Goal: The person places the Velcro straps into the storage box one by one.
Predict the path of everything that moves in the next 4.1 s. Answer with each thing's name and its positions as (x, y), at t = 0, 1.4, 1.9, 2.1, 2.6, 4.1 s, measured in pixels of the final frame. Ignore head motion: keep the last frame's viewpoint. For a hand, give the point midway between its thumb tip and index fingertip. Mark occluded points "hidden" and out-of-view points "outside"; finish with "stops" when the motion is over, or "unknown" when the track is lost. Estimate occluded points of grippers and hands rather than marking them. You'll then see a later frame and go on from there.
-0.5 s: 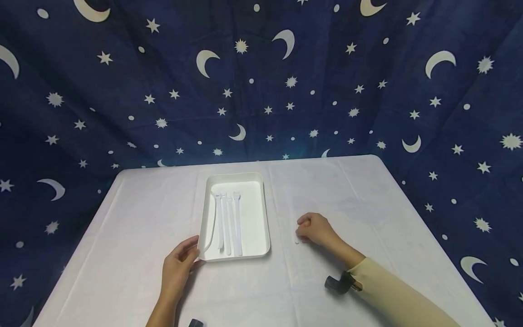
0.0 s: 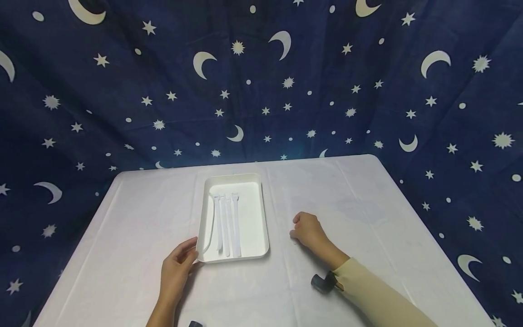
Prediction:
white Velcro strap: (288, 218) (291, 218) (291, 214) (291, 211) (290, 206) (252, 206)
right hand: (297, 231) (295, 227) (294, 223) (294, 221) (294, 214) (255, 221)

